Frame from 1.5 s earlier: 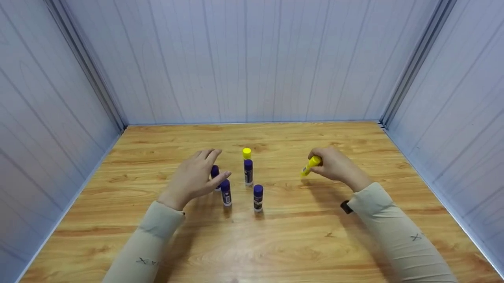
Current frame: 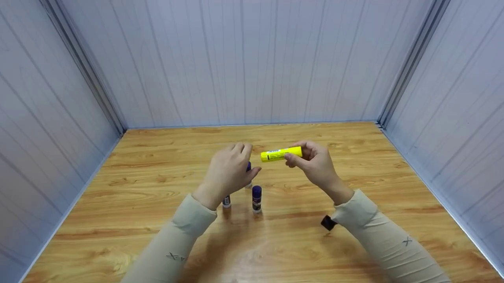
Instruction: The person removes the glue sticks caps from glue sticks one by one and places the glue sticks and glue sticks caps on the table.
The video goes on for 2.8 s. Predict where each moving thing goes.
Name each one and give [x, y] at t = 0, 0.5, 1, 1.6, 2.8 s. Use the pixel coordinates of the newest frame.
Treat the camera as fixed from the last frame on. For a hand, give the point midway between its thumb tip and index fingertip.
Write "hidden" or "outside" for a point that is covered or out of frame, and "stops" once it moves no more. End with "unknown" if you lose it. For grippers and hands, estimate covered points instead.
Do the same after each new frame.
yellow glue stick: [277, 155] [265, 162] [264, 163] [265, 165] [247, 165]
yellow glue stick cap: [296, 152] [285, 158] [281, 160] [278, 163] [289, 166]
left hand: [252, 160] [258, 159] [254, 162] [252, 162] [235, 164]
right hand: [285, 152] [273, 158] [268, 160] [268, 162] [283, 167]

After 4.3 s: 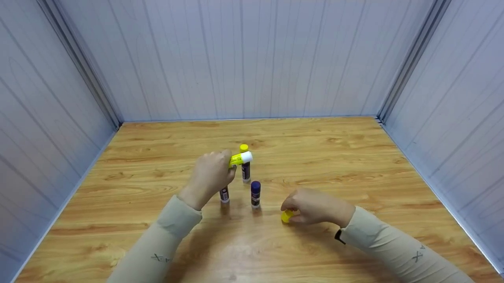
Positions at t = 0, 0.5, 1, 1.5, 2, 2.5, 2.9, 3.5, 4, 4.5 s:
yellow glue stick: [237, 160] [236, 159] [236, 157] [241, 158] [247, 165] [258, 188] [260, 206] [258, 222] stops
left hand: [227, 164] [234, 163] [242, 162] [248, 159] [253, 165] [259, 191] [260, 208] [256, 222] [258, 225] [253, 219]
right hand: [283, 215] [287, 223] stops

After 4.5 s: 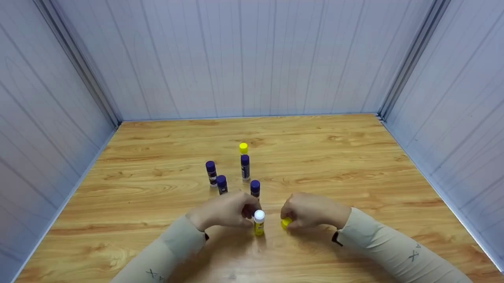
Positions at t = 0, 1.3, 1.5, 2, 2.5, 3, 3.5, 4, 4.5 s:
purple glue stick: [255, 194] [255, 194] [255, 194] [256, 195] [255, 189] [254, 178] [251, 174] [251, 169] [257, 167]
purple glue stick cap: [255, 185] [255, 185] [255, 185] [255, 185] [256, 179] [257, 168] [261, 165] [263, 163] [268, 164]
left hand: [253, 218] [256, 184] [255, 187] [256, 194] [257, 191] [254, 181] [252, 174] [248, 169] [252, 163]
right hand: [285, 224] [283, 225] [284, 225] [285, 224] [285, 224] [285, 225] [281, 206] [278, 179] [273, 166]

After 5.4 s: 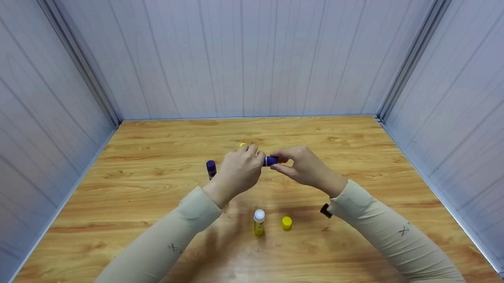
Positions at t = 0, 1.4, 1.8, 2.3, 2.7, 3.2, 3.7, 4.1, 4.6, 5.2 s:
purple glue stick: [264, 161] [263, 163] [264, 167] [249, 159] [250, 161] [247, 160] [244, 160] [242, 160] [243, 162] [246, 160]
purple glue stick cap: [272, 160] [272, 163] [272, 166] [289, 162] [287, 165] [282, 180] [283, 194] [283, 201] [284, 205] [285, 208]
left hand: [257, 159] [253, 162] [252, 166] [239, 163] [240, 164] [244, 163] [249, 163] stops
right hand: [267, 161] [268, 164] [268, 167] [286, 162] [284, 165] [277, 179] [278, 194] [279, 200] [281, 206] [282, 208]

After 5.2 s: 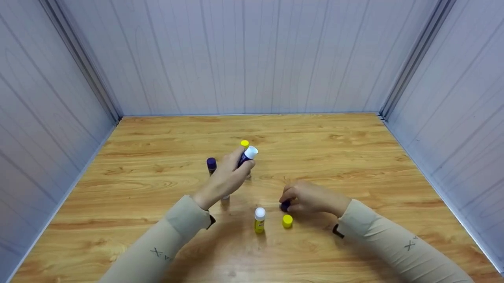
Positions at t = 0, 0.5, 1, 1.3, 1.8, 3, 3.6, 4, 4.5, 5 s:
purple glue stick: [247, 158] [249, 158] [257, 170] [257, 180] [256, 193] [256, 200] stops
left hand: [251, 160] [254, 158] [260, 169] [258, 179] [256, 191] [254, 198] [247, 173] [233, 172] [224, 182] [222, 188]

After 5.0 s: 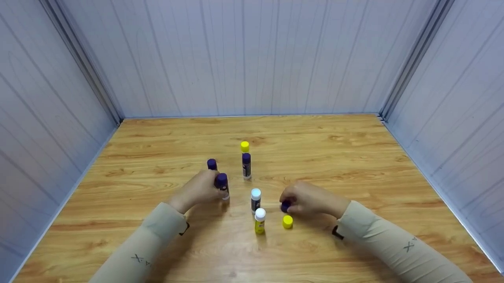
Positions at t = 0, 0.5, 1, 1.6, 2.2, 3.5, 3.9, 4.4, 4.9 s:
purple glue stick: [224, 186] [223, 185] [227, 176] [239, 166] [256, 167] [265, 169] [265, 170] [266, 175] [268, 179]
left hand: [223, 189] [224, 188] [228, 181] [242, 168] [255, 166] [251, 159] [251, 165] [251, 171] [252, 173]
right hand: [282, 206] [282, 205] [283, 199] [277, 171] [272, 161] [265, 164] [266, 167] [266, 171] [268, 174]

